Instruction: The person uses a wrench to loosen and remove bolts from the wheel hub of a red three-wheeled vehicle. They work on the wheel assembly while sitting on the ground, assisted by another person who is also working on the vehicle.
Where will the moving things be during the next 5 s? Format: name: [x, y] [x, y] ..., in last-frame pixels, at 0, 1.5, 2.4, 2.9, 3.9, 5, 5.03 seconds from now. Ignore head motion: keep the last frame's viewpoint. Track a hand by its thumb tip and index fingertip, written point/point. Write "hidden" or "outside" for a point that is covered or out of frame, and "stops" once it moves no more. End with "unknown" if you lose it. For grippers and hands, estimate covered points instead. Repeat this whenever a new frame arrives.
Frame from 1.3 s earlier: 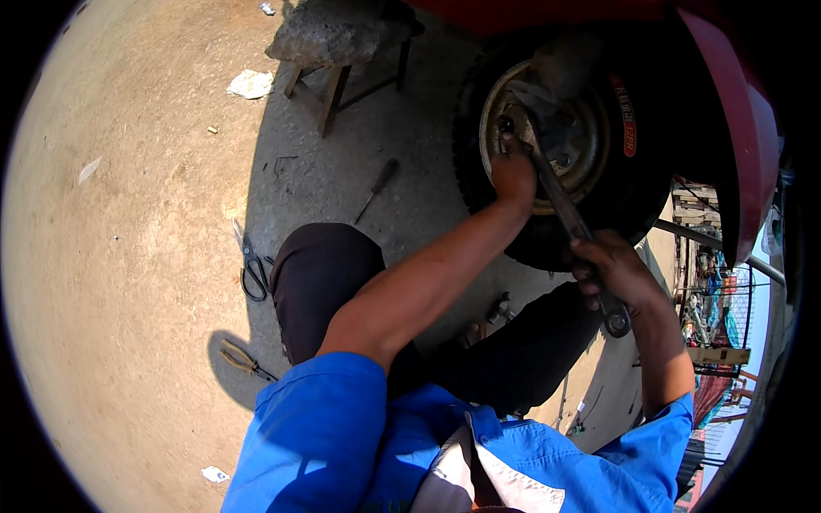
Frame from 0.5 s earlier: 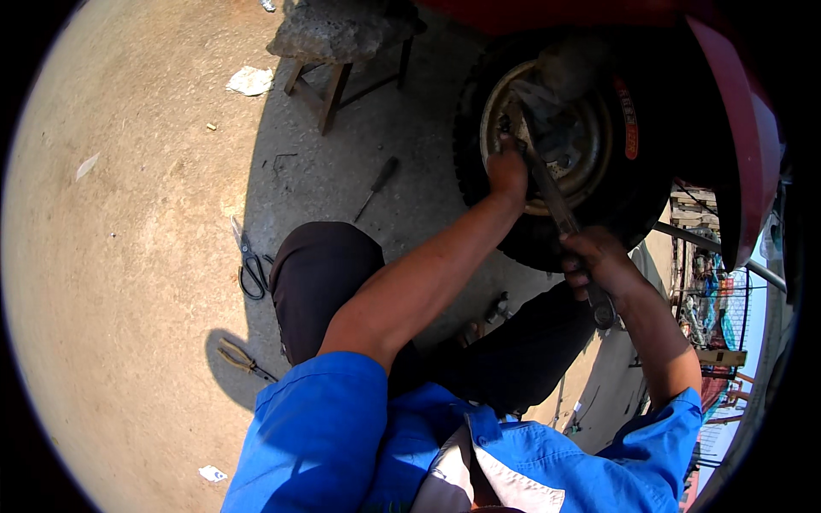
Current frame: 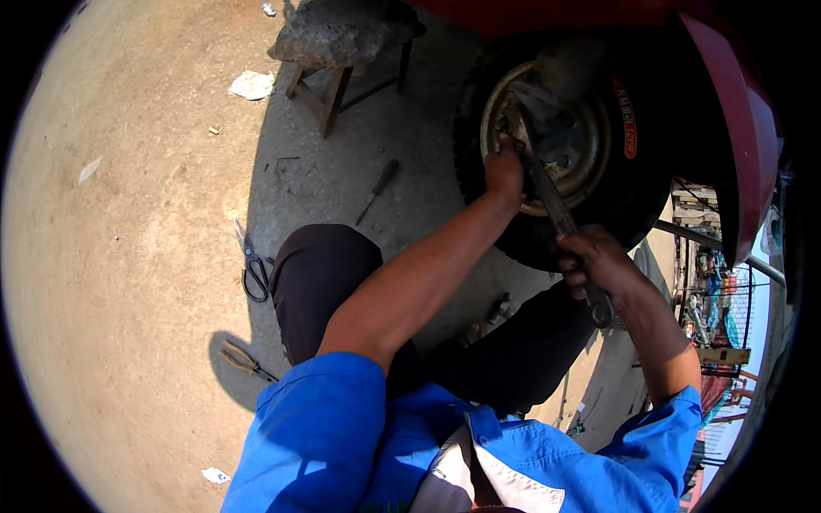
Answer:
large adjustable wrench: [554, 205] [549, 203] [531, 240] [540, 231] [525, 224] [534, 220] [535, 220]
left hand: [503, 134]/[515, 149] [496, 126]/[497, 133] [505, 155]/[510, 149] [502, 136]/[522, 137] [504, 145]/[515, 151] stops
right hand: [559, 240]/[568, 250] [559, 244]/[565, 255] [539, 306]/[561, 286] [550, 292]/[568, 268] [528, 278]/[537, 271] [541, 276]/[547, 273] [542, 276]/[547, 272]

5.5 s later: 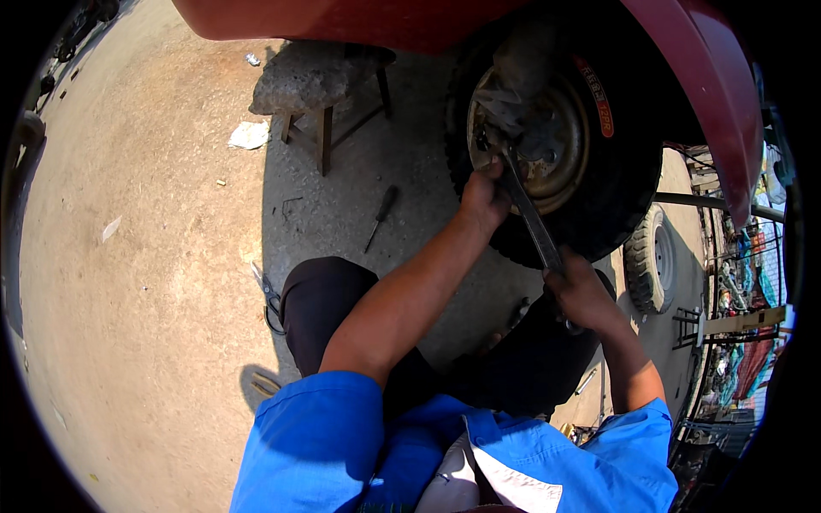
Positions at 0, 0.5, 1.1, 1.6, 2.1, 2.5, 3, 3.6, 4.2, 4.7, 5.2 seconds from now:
large adjustable wrench: [534, 224] [529, 225] [534, 242] [529, 239] [524, 237] [524, 238] [524, 250] [519, 254] [512, 254] [509, 251] [506, 244]
left hand: [494, 157]/[505, 154] [493, 157]/[505, 155] [526, 172]/[523, 176] [524, 185]/[524, 189] [524, 190]/[521, 195] [527, 224]/[519, 229] [537, 249]/[529, 260] [529, 253]/[520, 258] [522, 256]/[515, 258] [515, 256]/[509, 258] [517, 245]/[511, 257]
right hand: [547, 275]/[553, 270] [545, 279]/[549, 276] [538, 293]/[546, 305] [536, 297]/[541, 320] [528, 303]/[534, 312] [526, 306]/[537, 320] [519, 332]/[524, 312] [514, 333]/[518, 318] [504, 330]/[512, 319] [503, 322]/[511, 312] [508, 315]/[510, 310]

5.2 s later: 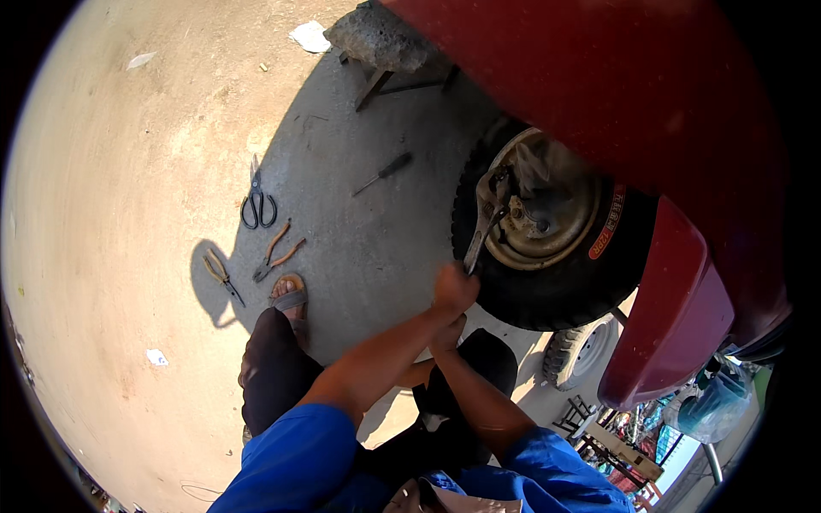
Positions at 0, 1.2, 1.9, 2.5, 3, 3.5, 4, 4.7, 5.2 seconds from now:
large adjustable wrench: [470, 260] [488, 259] [484, 255] [483, 257] [474, 264] [472, 267] [470, 269] [468, 255] [468, 258]
left hand: [476, 269]/[466, 275] [507, 240]/[493, 241] [501, 238]/[486, 241] [498, 245]/[485, 249] [475, 271]/[468, 271] [474, 272]/[469, 271] [476, 266]/[466, 270] [474, 257]/[464, 260] [471, 257]/[460, 260]
right hand: [437, 313]/[440, 310] [453, 303]/[450, 312] [449, 302]/[445, 308] [442, 307]/[443, 321] [429, 314]/[446, 300] [427, 321]/[442, 307] [416, 319]/[424, 313] [416, 305]/[428, 299] [413, 305]/[424, 299]

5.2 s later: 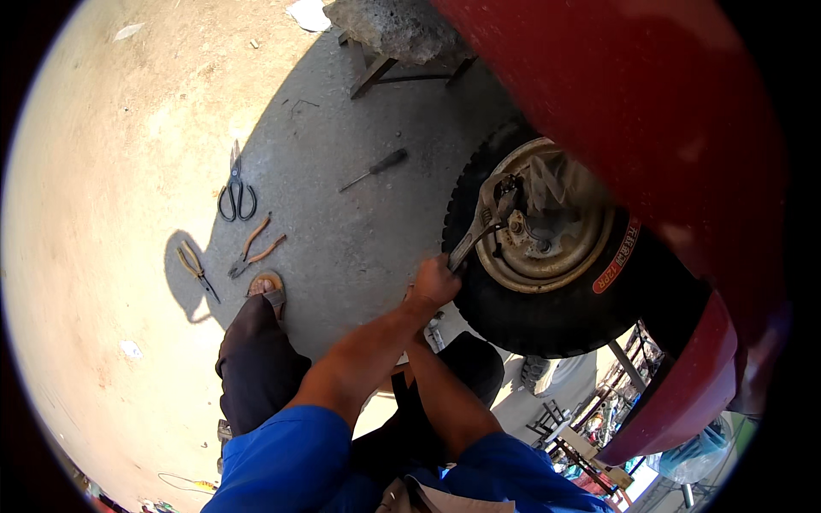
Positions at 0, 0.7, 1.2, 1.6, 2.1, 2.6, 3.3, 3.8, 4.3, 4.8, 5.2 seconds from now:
large adjustable wrench: [454, 260] [454, 261] [457, 240] [463, 232] [447, 260] [433, 269] [456, 278] [456, 272] [461, 272] [465, 260] [463, 251]
left hand: [460, 263]/[447, 265] [460, 260]/[451, 261] [464, 251]/[451, 253] [476, 234]/[462, 236] [457, 252]/[451, 257] [443, 253]/[431, 251] [464, 248]/[444, 241] [471, 246]/[449, 234] [475, 243]/[453, 231] [478, 245]/[456, 237] [472, 256]/[457, 252]
right hand: [394, 304]/[406, 298] [395, 304]/[407, 298] [403, 277]/[413, 276] [421, 256]/[423, 261] [400, 285]/[400, 292] [396, 296]/[401, 289] [421, 305]/[425, 310] [426, 290]/[430, 297] [430, 294]/[430, 298] [432, 288]/[426, 298] [426, 290]/[419, 298]

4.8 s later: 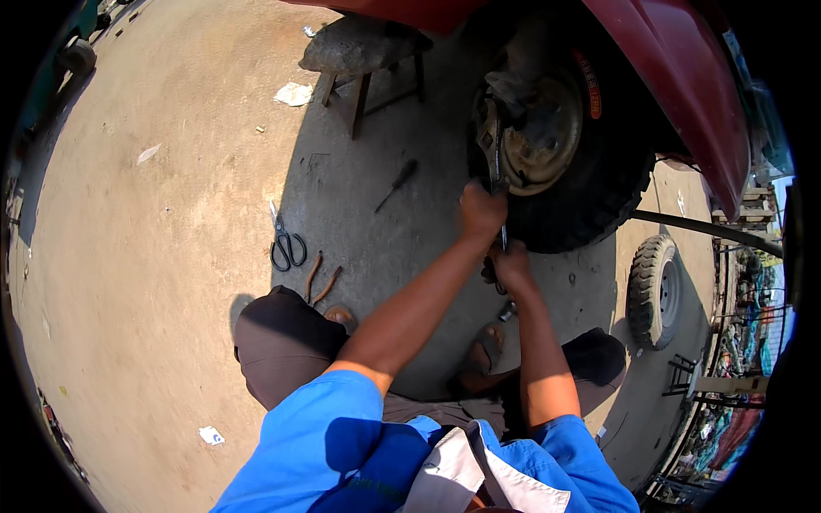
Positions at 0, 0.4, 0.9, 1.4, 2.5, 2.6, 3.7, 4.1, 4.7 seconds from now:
large adjustable wrench: [498, 195] [495, 196] [493, 202] [490, 196] [422, 321] [420, 333] [433, 334] stops
orange-handled pliers: [319, 281] [319, 281] [319, 281] [319, 281] [319, 281] [319, 281] [314, 290] [312, 278] [410, 254]
left hand: [504, 184]/[486, 192] [508, 202]/[496, 208] [498, 215]/[495, 212] [496, 212]/[491, 211] [433, 333]/[422, 334] [438, 341]/[424, 338] [345, 279]/[335, 268] [332, 273]/[323, 265] [400, 249]/[402, 243]
right hand: [488, 245]/[487, 257] [487, 259]/[485, 270] [482, 274]/[483, 273] [479, 263]/[479, 265] [423, 341]/[439, 331] [424, 342]/[439, 330] [412, 359]/[423, 342] [412, 360]/[420, 346] [431, 351]/[431, 347]

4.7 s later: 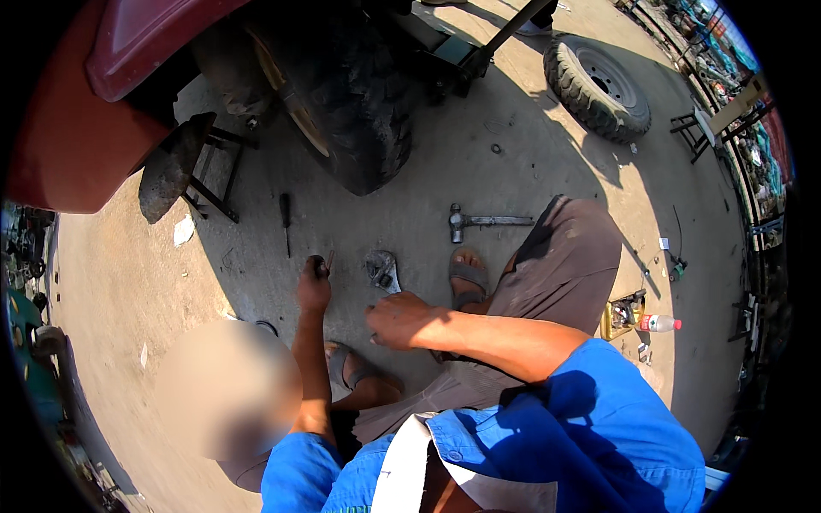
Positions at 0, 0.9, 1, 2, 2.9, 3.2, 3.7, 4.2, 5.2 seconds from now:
orange-handled pliers: [323, 265] [385, 274] [387, 274] hidden hidden [500, 192] [579, 215] [551, 268] [553, 266]
small metal pin: hidden [370, 229] [372, 230] [407, 228] [408, 217] [415, 193] hidden hidden hidden
left hand: [321, 267]/[320, 260] [387, 220]/[377, 244] [388, 220]/[378, 244] [425, 215]/[410, 230] [434, 201]/[421, 226] [433, 188]/[431, 220] [356, 172]/[356, 194] [406, 150]/[392, 160] [421, 91]/[398, 92]
right hand: [383, 329]/[384, 325] [375, 265]/[385, 276] [374, 266]/[385, 278] [383, 264]/[381, 269] [409, 223]/[405, 236] [502, 179]/[496, 170] [571, 233]/[572, 233] [555, 278]/[555, 274] [559, 269]/[563, 269]

